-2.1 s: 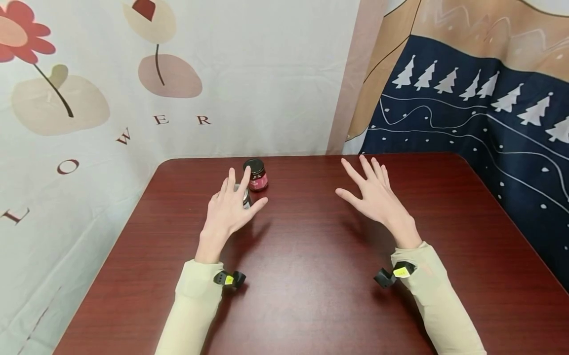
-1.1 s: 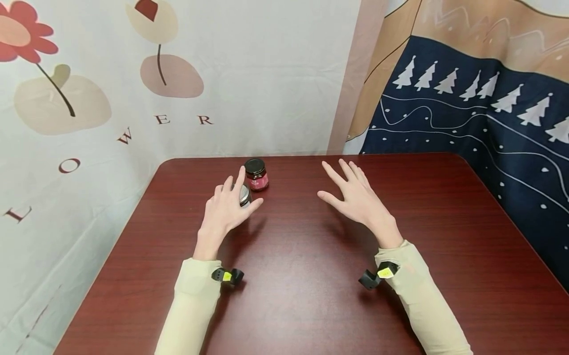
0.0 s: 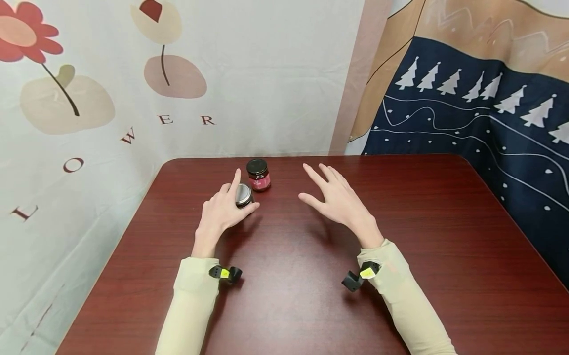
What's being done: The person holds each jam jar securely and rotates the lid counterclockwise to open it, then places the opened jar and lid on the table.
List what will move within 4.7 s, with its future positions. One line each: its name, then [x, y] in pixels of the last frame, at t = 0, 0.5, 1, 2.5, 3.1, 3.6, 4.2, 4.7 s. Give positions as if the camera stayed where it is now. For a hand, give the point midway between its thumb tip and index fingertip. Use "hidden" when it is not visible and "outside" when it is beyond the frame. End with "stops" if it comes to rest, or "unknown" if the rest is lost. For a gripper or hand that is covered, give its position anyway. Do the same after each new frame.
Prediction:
left hand: [240, 186] [239, 189] [238, 190] [238, 193] [239, 197] [239, 198] stops

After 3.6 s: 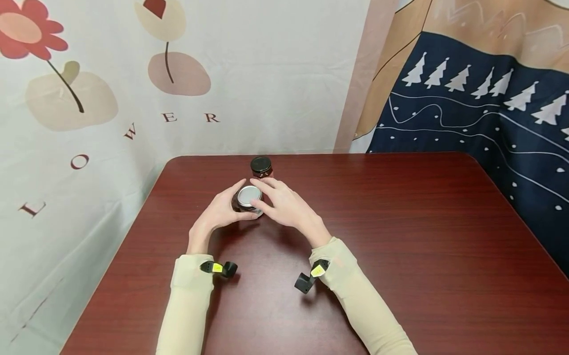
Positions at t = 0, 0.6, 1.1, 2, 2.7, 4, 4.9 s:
left hand: [242, 197] [243, 199] [244, 200] [248, 208] [249, 215] [250, 213] [253, 206]
right hand: [243, 192] [242, 197] [242, 199] [244, 201] [243, 205] [247, 206] [246, 198]

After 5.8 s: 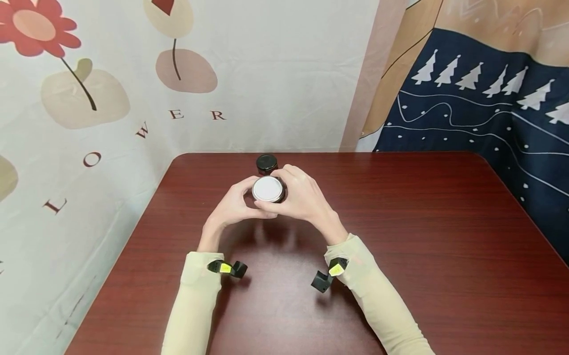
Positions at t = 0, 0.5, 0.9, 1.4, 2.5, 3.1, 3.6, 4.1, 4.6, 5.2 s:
dark jam jar with white and blue label: [269, 196] [274, 195] [279, 195] [286, 196] [305, 198] [311, 200] [316, 201] [319, 199] [322, 199] [317, 196]
silver jar lid: [268, 189] [273, 188] [279, 187] [286, 189] [306, 191] [312, 193] [317, 194] [321, 192] stops
left hand: [265, 201] [271, 200] [276, 200] [283, 203] [300, 205] [307, 206] [312, 208] [316, 206] [321, 206] [316, 199]
right hand: [257, 192] [263, 192] [269, 192] [276, 193] [295, 195] [301, 197] [306, 198] [311, 195] [313, 193] [309, 189]

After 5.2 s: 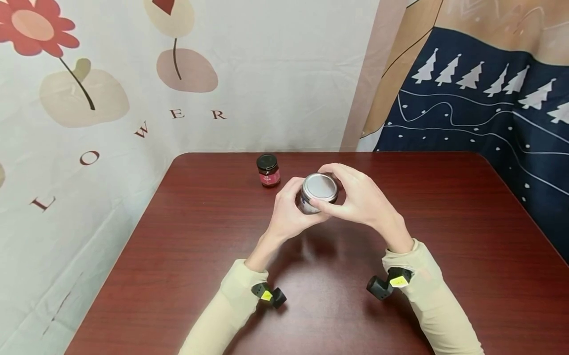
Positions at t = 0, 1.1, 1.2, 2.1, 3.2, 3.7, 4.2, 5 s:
left hand: [315, 199] [313, 197] [313, 196] [315, 199] [318, 203] [321, 209] [319, 214] [321, 217]
right hand: [309, 189] [309, 188] [309, 188] [307, 189] [309, 192] [309, 194] [308, 196] [308, 201]

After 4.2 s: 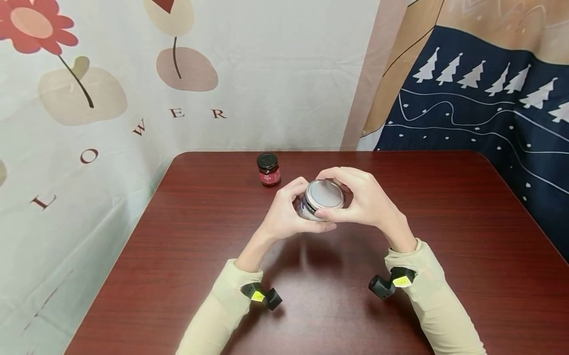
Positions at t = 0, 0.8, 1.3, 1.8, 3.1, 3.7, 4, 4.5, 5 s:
left hand: [320, 214] [322, 217] [321, 212] [319, 206] [312, 197] [315, 199] [317, 200] [318, 204] [317, 210]

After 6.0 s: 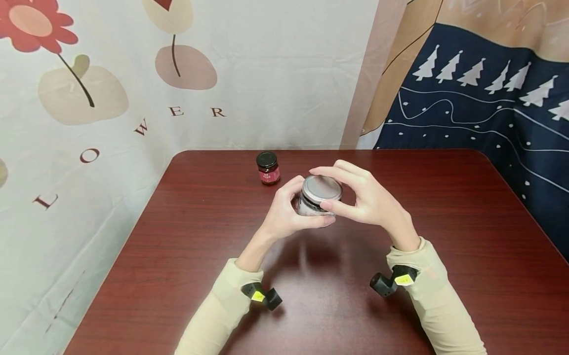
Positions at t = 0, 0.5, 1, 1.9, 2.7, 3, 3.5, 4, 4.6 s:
right hand: [309, 189] [312, 183] [309, 185] [311, 189] [311, 192] [312, 192] [313, 192] [315, 188] [319, 182]

